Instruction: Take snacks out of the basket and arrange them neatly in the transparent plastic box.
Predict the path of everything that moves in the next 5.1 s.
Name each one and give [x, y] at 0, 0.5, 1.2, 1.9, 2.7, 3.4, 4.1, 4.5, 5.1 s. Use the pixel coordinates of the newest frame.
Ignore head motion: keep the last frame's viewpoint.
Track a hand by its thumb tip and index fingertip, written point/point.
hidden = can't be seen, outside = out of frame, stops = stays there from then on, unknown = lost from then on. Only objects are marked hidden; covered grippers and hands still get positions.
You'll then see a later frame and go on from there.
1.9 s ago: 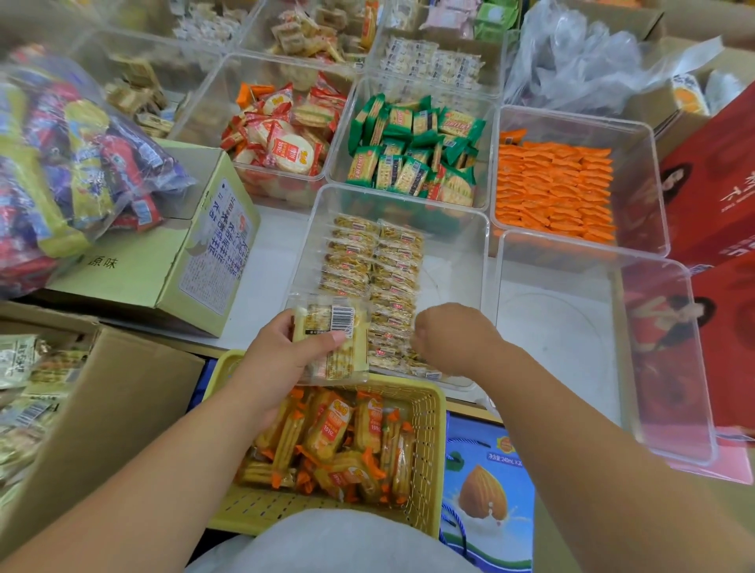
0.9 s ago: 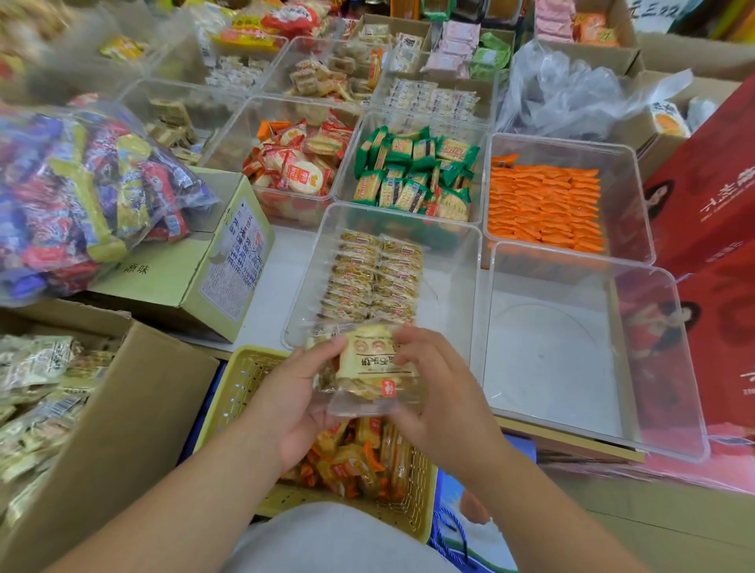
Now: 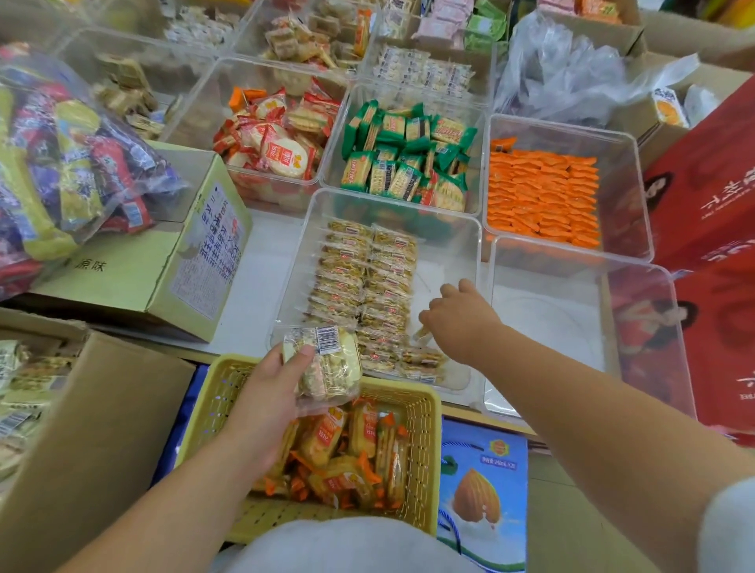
pale yellow biscuit packet: [324, 364] [324, 363] [374, 352] [391, 365] [424, 317] [413, 330] hidden hidden hidden
left hand: [310, 344]/[317, 339] [309, 344]/[318, 338] [354, 377]/[380, 336] [375, 359]/[369, 340] [336, 347]/[278, 300] [330, 348]/[277, 304] [169, 493]/[155, 438] outside outside
right hand: [442, 328]/[432, 320] [443, 345]/[440, 350] [419, 304]/[371, 333] [404, 389]/[422, 323] [449, 318]/[435, 309] [417, 330]/[421, 337] [252, 409]/[264, 382] outside outside

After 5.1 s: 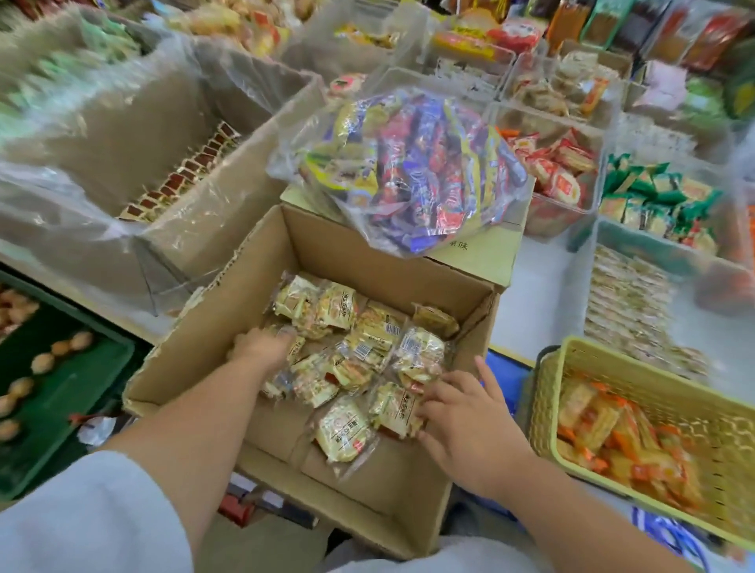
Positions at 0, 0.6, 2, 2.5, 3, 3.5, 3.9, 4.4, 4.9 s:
pale yellow biscuit packet: hidden [311, 358] [347, 408] [344, 347] [626, 409] outside outside outside outside
left hand: [293, 328]/[259, 341] [338, 372]/[302, 369] [348, 408]/[339, 385] [341, 344]/[339, 329] [597, 386]/[568, 363] outside/[735, 390] [752, 375]/[738, 366] outside outside
right hand: [417, 431]/[417, 424] [418, 427]/[420, 422] [420, 428]/[422, 421] [414, 413]/[413, 360] [666, 428]/[593, 353] outside outside outside outside

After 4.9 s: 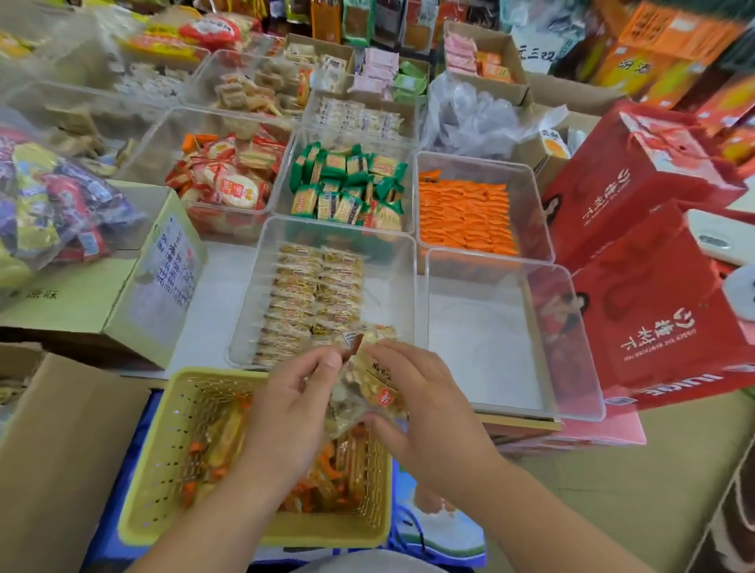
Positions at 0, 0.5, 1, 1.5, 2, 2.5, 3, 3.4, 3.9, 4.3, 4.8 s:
pale yellow biscuit packet: [375, 372] [440, 313] [384, 292] [371, 315] [368, 317] hidden hidden hidden [378, 315] hidden hidden
pale yellow biscuit packet: [342, 408] [389, 338] [329, 322] [324, 320] [325, 319] [369, 312] [391, 322] [389, 312] [383, 286] [372, 307] [366, 312]
pale yellow biscuit packet: hidden hidden [343, 340] [333, 335] [335, 334] [370, 339] [406, 353] [406, 340] [356, 319] [347, 311] [342, 309]
left hand: [335, 344]/[350, 338] [378, 337]/[377, 319] [312, 336]/[308, 311] [304, 336]/[299, 312] [310, 330]/[304, 306] [341, 322]/[341, 298] [370, 318]/[381, 315] [381, 311]/[385, 319] [321, 309]/[334, 308] [318, 306]/[332, 307] [306, 307]/[322, 303]
right hand: [365, 415]/[363, 345] [440, 331]/[427, 304] [397, 290]/[375, 289] [393, 314]/[388, 317] [382, 318]/[386, 322] [394, 318]/[379, 303] [416, 315]/[399, 326] [384, 336]/[380, 301] [406, 287]/[389, 281] [389, 303]/[384, 305] [392, 312]/[391, 317]

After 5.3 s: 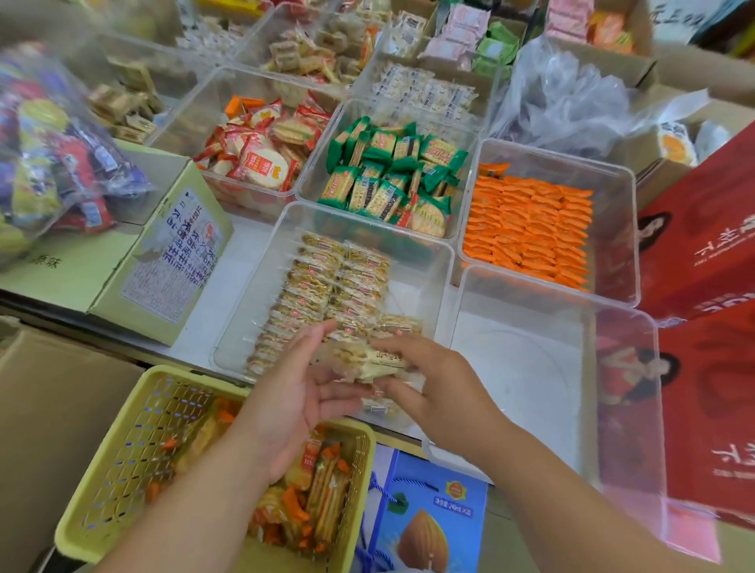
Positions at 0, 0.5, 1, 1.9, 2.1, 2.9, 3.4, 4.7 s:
pale yellow biscuit packet: [366, 362] [407, 380] [399, 310] [386, 315] [387, 318] [351, 354] hidden hidden
left hand: [319, 326]/[341, 319] [361, 364]/[373, 360] [356, 362]/[335, 337] [361, 419]/[311, 403] [362, 419]/[312, 400] [144, 484]/[136, 424] outside outside/[6, 460]
right hand: [378, 379]/[371, 342] [407, 383]/[423, 342] [418, 326]/[403, 299] [412, 316]/[410, 320] [409, 321]/[405, 324] [217, 450]/[228, 423] outside outside

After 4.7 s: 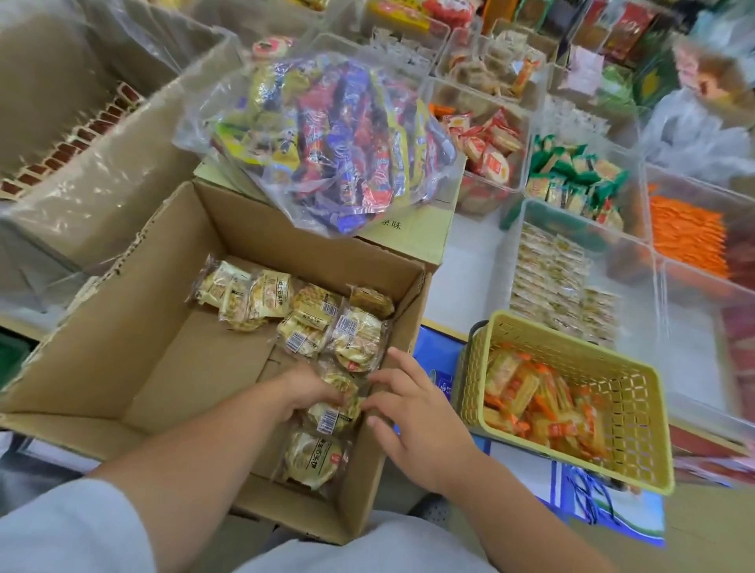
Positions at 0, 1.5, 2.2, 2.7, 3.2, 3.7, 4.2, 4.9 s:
pale yellow biscuit packet: hidden [525, 363] [749, 444] [750, 379] [725, 316] [630, 270] [590, 282] [593, 284]
pale yellow biscuit packet: [333, 402] [543, 437] outside [740, 369] [676, 315] [665, 291] [654, 285] [637, 289]
pale yellow biscuit packet: hidden hidden outside [730, 413] [673, 340] hidden hidden hidden
left hand: [347, 406]/[317, 384] [535, 446]/[480, 366] outside/[695, 420] [732, 364]/[693, 353] [653, 311]/[637, 312] [637, 293]/[632, 266] [644, 291]/[598, 271] [634, 282]/[575, 268]
right hand: [371, 411]/[360, 404] [590, 406]/[555, 376] [740, 467]/[742, 413] outside/[754, 371] [738, 327]/[739, 307] [644, 264]/[632, 259] [617, 278]/[605, 280] [607, 279]/[610, 284]

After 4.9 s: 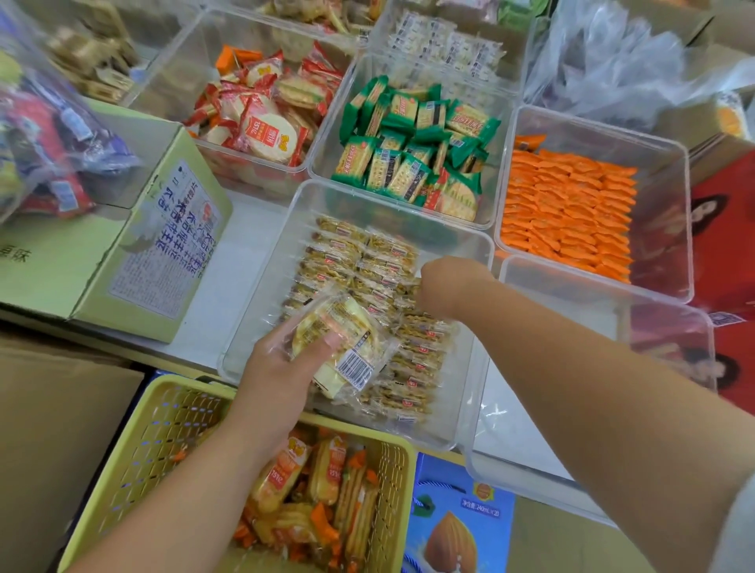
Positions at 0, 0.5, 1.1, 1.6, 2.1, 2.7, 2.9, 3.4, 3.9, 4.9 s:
pale yellow biscuit packet: [340, 346] [350, 372] [413, 321] [369, 361] [416, 276] [427, 272] [423, 275] [420, 287] [433, 282] [433, 282]
pale yellow biscuit packet: hidden hidden [361, 382] [350, 404] [355, 369] [349, 353] [350, 353] [350, 350] [369, 357] [432, 250]
left hand: [336, 335]/[317, 294] [313, 318]/[350, 315] [331, 321]/[357, 356] [343, 339]/[354, 341] [310, 311]/[347, 351] [311, 324]/[340, 337] [313, 325]/[341, 341] [322, 328]/[339, 339] [340, 345]/[352, 338] [312, 360]/[274, 315]
right hand: [432, 288]/[437, 294] [364, 413]/[351, 341] [447, 334]/[420, 340] [411, 382]/[408, 311] [437, 279]/[431, 263] [444, 273]/[441, 274] [447, 282]/[446, 288] [427, 282]/[427, 285] [407, 374]/[379, 315] [471, 244]/[439, 228]

